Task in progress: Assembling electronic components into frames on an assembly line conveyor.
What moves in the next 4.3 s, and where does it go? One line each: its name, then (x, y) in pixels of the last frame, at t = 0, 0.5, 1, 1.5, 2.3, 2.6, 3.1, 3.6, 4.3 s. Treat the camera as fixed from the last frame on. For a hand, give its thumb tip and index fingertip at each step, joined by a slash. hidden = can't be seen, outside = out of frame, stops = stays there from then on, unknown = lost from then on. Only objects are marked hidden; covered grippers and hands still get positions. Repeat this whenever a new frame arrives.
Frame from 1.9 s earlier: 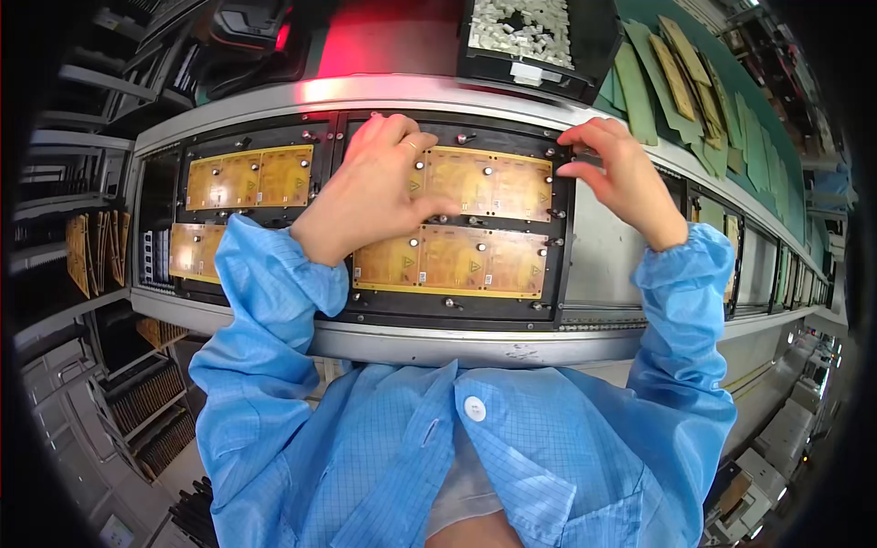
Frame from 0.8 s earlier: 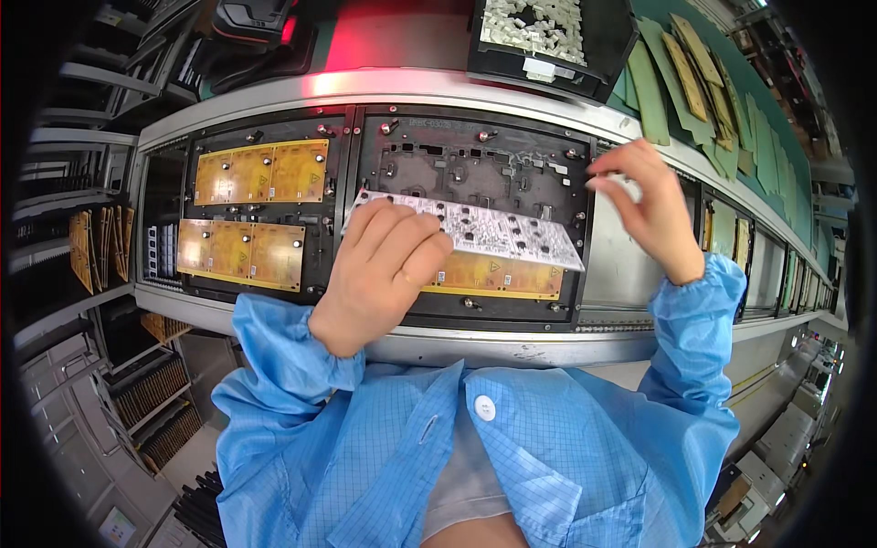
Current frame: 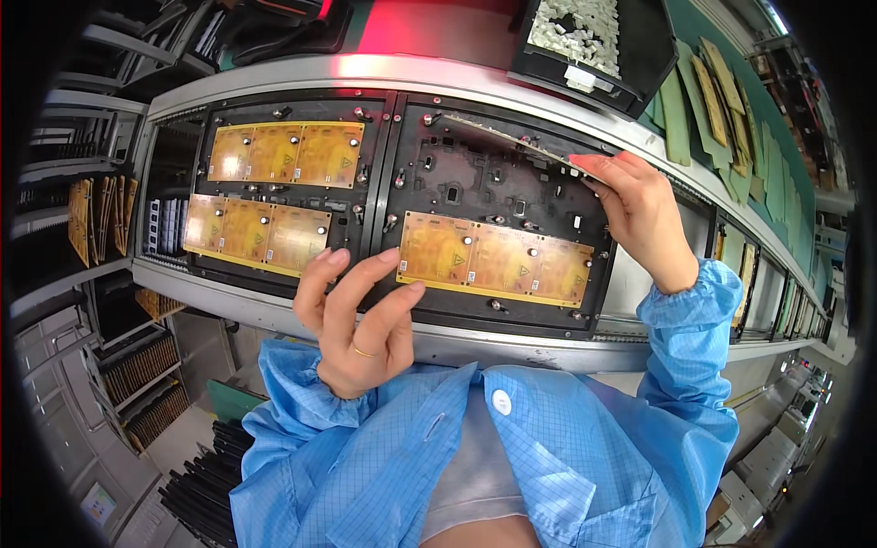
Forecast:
yellow circuit board panel: (518, 141) (510, 158) (484, 264) (457, 306) (437, 304) (438, 314) (485, 315) (476, 223) (486, 162)
black carrier frame: (500, 215) (500, 215) (500, 215) (500, 215) (500, 215) (513, 224) (479, 217) stops
left hand: (389, 298)/(416, 288) (389, 297)/(412, 288) (363, 297)/(382, 272) (332, 338)/(340, 322) (326, 341)/(328, 318) (324, 338)/(325, 322) (366, 325)/(370, 315) (339, 234)/(358, 223) (416, 134)/(437, 107)
right hand: (601, 186)/(578, 157) (593, 194)/(567, 171) (593, 206)/(573, 165) (585, 211)/(557, 169) (580, 172)/(557, 142) (640, 181)/(647, 169) (609, 184)/(606, 160) (589, 262)/(583, 190) (580, 170)/(569, 150)

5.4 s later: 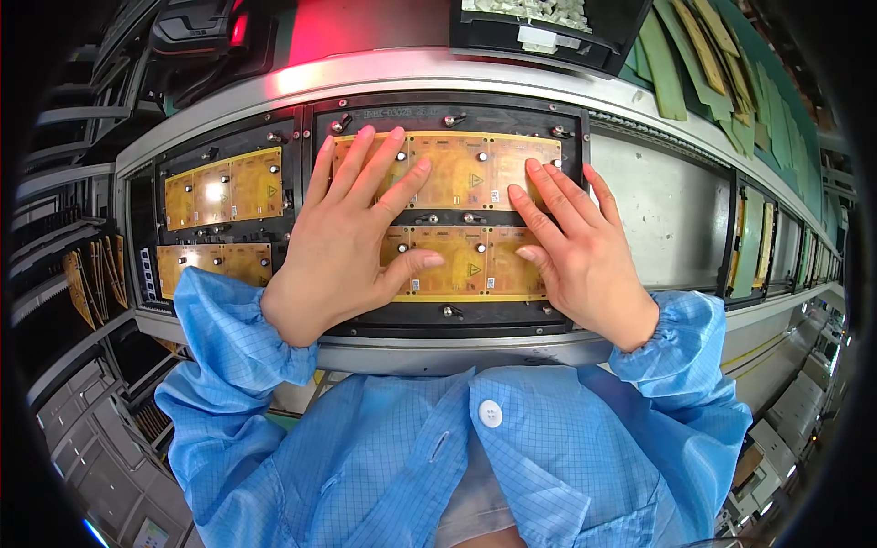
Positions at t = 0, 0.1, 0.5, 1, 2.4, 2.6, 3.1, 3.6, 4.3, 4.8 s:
left hand: (432, 257)/(429, 160) (455, 264)/(448, 159) (495, 284)/(504, 187) (474, 255)/(487, 188) (397, 245)/(397, 210) (411, 233)/(425, 204) (424, 200)/(443, 189) (419, 198)/(432, 184) (348, 311)/(351, 297) (353, 312)/(359, 307)
right hand: (532, 248)/(518, 192) (544, 234)/(527, 191) (563, 136)/(577, 131) (578, 230)/(578, 199) (573, 274)/(576, 251) (570, 284)/(573, 264) (568, 274)/(556, 253) (481, 210)/(479, 206) (495, 319)/(492, 304) (564, 285)/(565, 253)

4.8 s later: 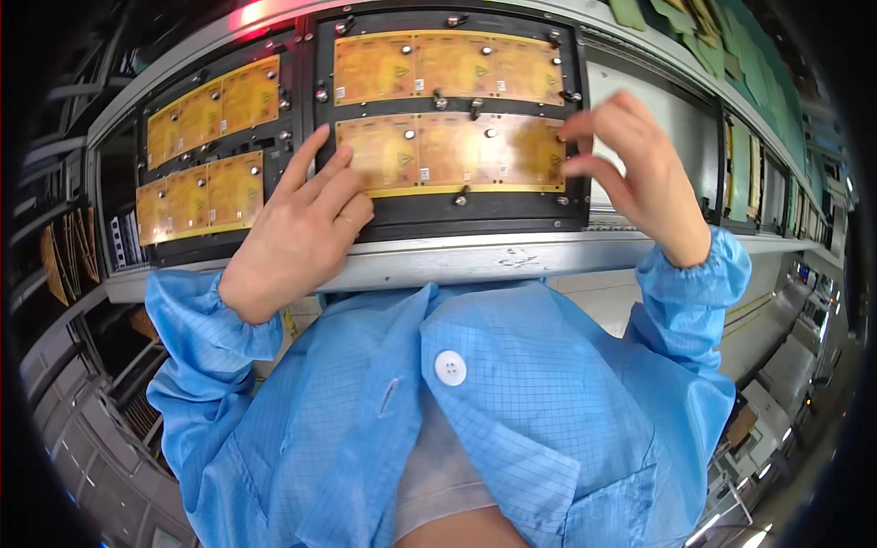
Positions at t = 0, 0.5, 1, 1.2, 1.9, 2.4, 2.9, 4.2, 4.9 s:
left hand: (346, 218)/(353, 210) (376, 202)/(374, 181) (328, 156)/(345, 139) (348, 148)/(356, 131) (352, 105)/(346, 88) (368, 35)/(371, 21) (318, 36)/(350, 19) (237, 228)/(225, 157) (200, 218)/(164, 165)
right hand: (571, 173)/(571, 137) (601, 210)/(588, 198) (540, 200)/(523, 173) (534, 194)/(509, 167) (531, 199)/(506, 167) (529, 197)/(507, 168) (483, 28)/(512, 17) (313, 167)/(289, 141) (296, 206)/(250, 162)

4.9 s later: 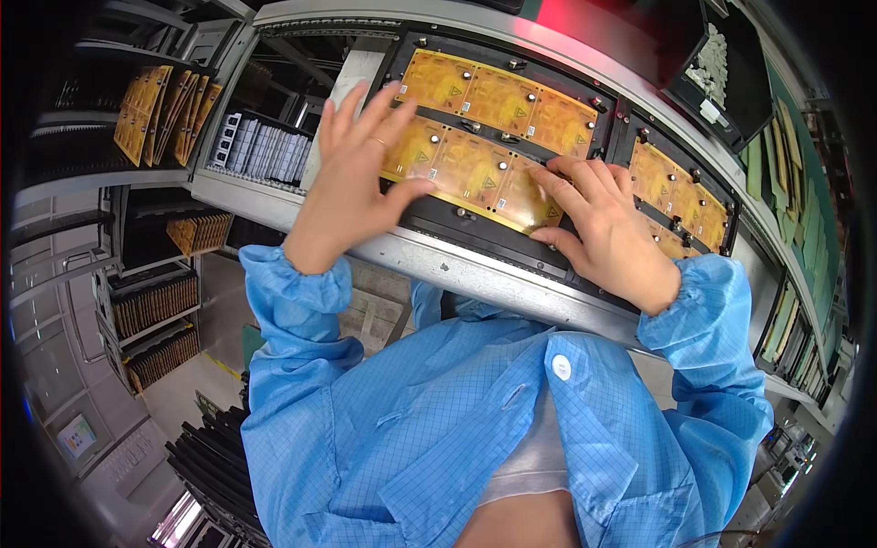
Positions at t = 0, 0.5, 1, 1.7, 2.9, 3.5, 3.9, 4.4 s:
yellow circuit board panel: (470, 173) (482, 165) (484, 173) (501, 183) stops
left hand: (428, 183)/(428, 106) (415, 176)/(408, 107) (449, 222)/(441, 141) (363, 181)/(360, 138) (430, 191)/(442, 128) (462, 210)/(464, 149) (499, 215)/(478, 166) (467, 143)/(471, 131)
right hand: (548, 233)/(537, 175) (568, 172)/(559, 143) (546, 264)/(529, 199) (563, 261)/(539, 196) (638, 187)/(619, 146) (624, 243)/(587, 203) (605, 215)/(599, 194) (577, 188)/(588, 174)

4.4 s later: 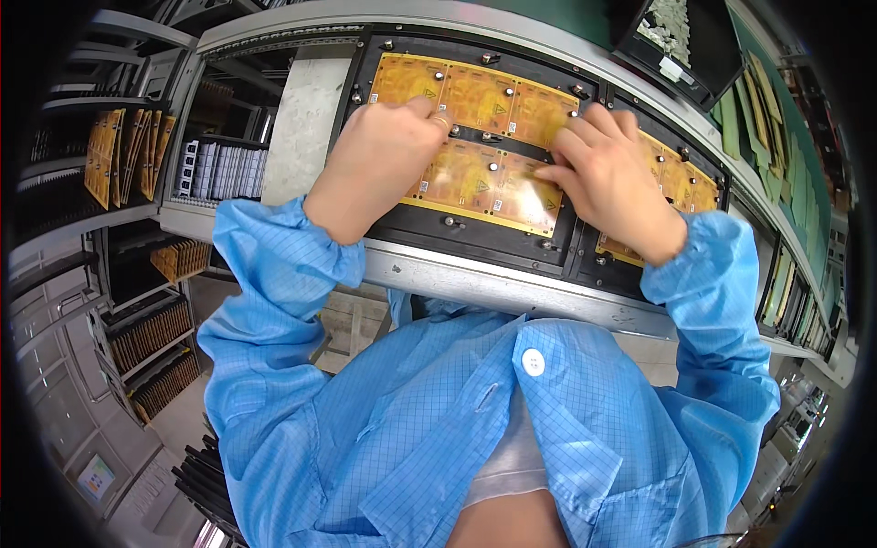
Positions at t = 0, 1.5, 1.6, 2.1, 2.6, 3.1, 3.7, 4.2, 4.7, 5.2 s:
left hand: (426, 139)/(430, 125) (446, 130)/(475, 128) (449, 85)/(470, 72) (371, 53)/(368, 35) (339, 97)/(341, 80) (392, 97)/(393, 80) (390, 100)/(390, 91) (492, 236)/(487, 212) (469, 207)/(462, 213) (351, 171)/(340, 141)
right hand: (553, 175)/(564, 158) (569, 89)/(603, 97) (544, 75)/(585, 72) (459, 79)/(457, 74) (568, 148)/(574, 139) (606, 157)/(611, 134) (597, 147)/(600, 146) (583, 255)/(590, 242) (584, 185)/(580, 180) (598, 16)/(599, 3)

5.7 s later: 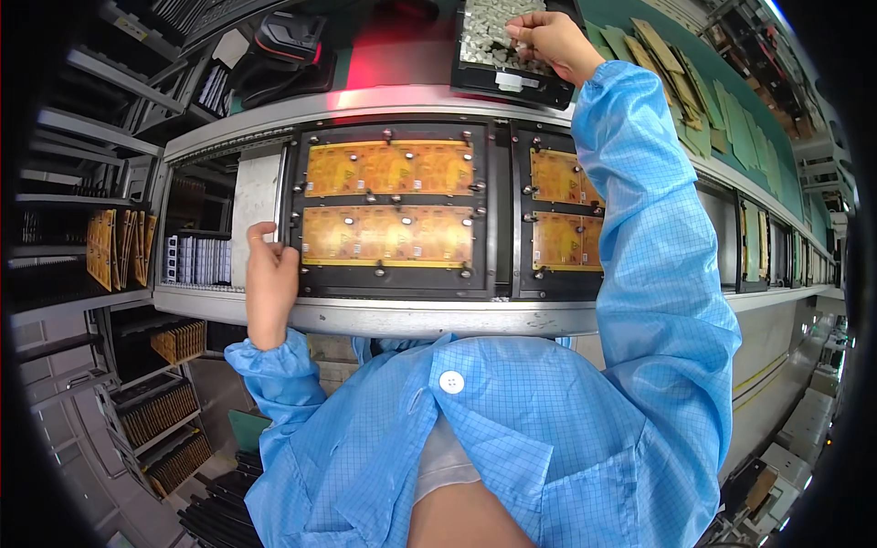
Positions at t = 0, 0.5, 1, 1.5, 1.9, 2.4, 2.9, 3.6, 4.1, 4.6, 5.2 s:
bunch of small white connectors: (518, 41) (619, 182) (574, 182) (555, 193) stops
bunch of small white connectors: hidden hidden hidden hidden hidden hidden hidden (550, 58) (574, 63) (451, 194) hidden
left hand: (286, 250)/(272, 226) (538, 304)/(567, 287) (502, 304)/(512, 289) (481, 302)/(486, 289) (478, 300)/(481, 291) (464, 297)/(473, 286) (541, 233)/(533, 206) (446, 288)/(454, 272) (444, 294)/(453, 278) (442, 298)/(449, 283) (493, 183)/(497, 163)
right hand: (506, 31)/(506, 31) (600, 171)/(600, 169) (572, 171)/(567, 170) (581, 160)/(571, 161) (581, 163)/(567, 163) (581, 165)/(577, 158) (587, 137)/(580, 134) (551, 69)/(548, 55) (562, 55)/(559, 57) (528, 25)/(516, 35) (564, 50)/(568, 40)

